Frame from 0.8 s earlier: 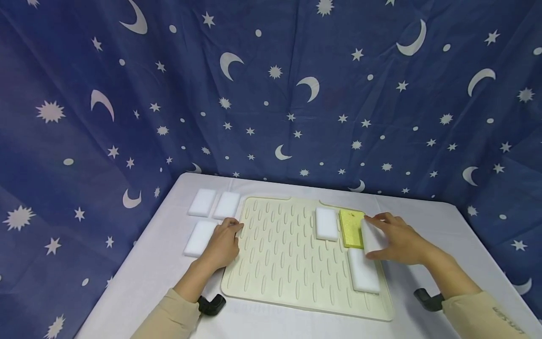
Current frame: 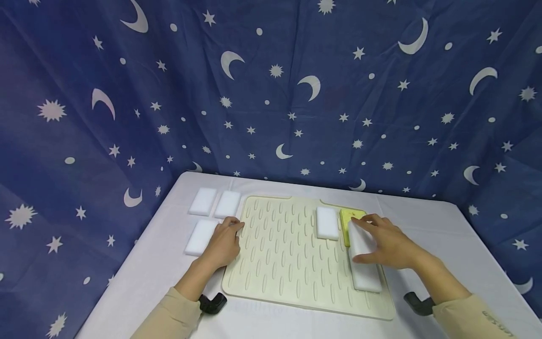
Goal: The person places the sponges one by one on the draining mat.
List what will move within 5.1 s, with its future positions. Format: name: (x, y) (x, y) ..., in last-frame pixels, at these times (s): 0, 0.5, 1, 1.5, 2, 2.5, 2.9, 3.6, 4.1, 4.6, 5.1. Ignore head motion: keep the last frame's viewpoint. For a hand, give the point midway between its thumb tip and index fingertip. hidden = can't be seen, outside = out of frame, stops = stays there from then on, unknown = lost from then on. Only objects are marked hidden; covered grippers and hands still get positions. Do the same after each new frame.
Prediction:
white rectangular sponge: (361, 241) (352, 244) (344, 250) (338, 255) (333, 260) stops
right hand: (351, 239) (343, 242) (335, 247) (328, 254) (322, 258) (320, 260) (319, 260) (321, 257) (329, 244) (333, 238) (338, 234)

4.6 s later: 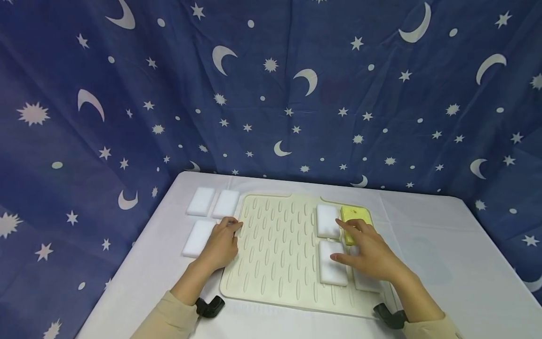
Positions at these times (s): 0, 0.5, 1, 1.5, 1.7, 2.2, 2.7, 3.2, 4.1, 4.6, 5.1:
right hand: (333, 238) (337, 234) (348, 230) (360, 228) (365, 228) (373, 231) (373, 240) stops

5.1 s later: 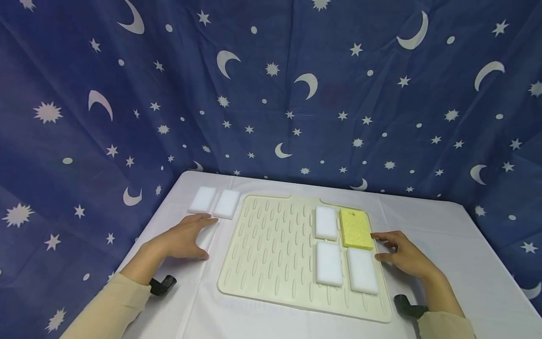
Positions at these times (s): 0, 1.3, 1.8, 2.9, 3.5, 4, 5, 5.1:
white rectangular sponge: (203, 237) (235, 224) (255, 221) (293, 220) (301, 220) (302, 220) (297, 220) (297, 220)
left hand: (212, 238) (244, 223) (264, 221) (300, 220) (307, 221) (308, 221) (283, 215) (279, 214)

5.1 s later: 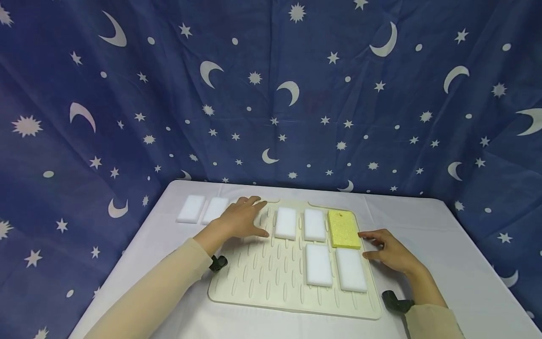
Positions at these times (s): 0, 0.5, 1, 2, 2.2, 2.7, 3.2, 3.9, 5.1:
white rectangular sponge: (213, 209) hidden hidden hidden hidden hidden (219, 208) (228, 211) (244, 226)
left hand: (267, 218) (241, 212) (224, 208) (224, 211) unknown

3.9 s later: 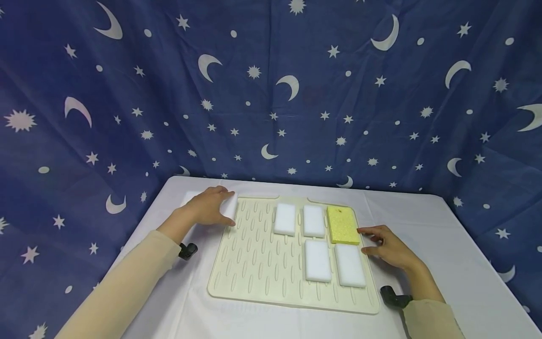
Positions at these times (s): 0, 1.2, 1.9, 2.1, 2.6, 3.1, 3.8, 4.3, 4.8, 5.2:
white rectangular sponge: (227, 207) (243, 223) (253, 235) (257, 238) (266, 246) (274, 252) (285, 256) stops
left hand: (233, 207) (249, 224) (259, 235) (263, 240) (272, 247) (281, 254) (291, 257) stops

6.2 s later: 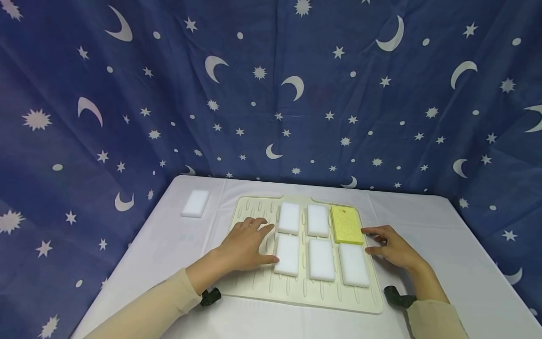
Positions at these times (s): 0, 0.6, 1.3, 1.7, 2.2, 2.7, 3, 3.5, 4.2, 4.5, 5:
left hand: (275, 242) (255, 229) (233, 216) (224, 211) (215, 207) (207, 205) stops

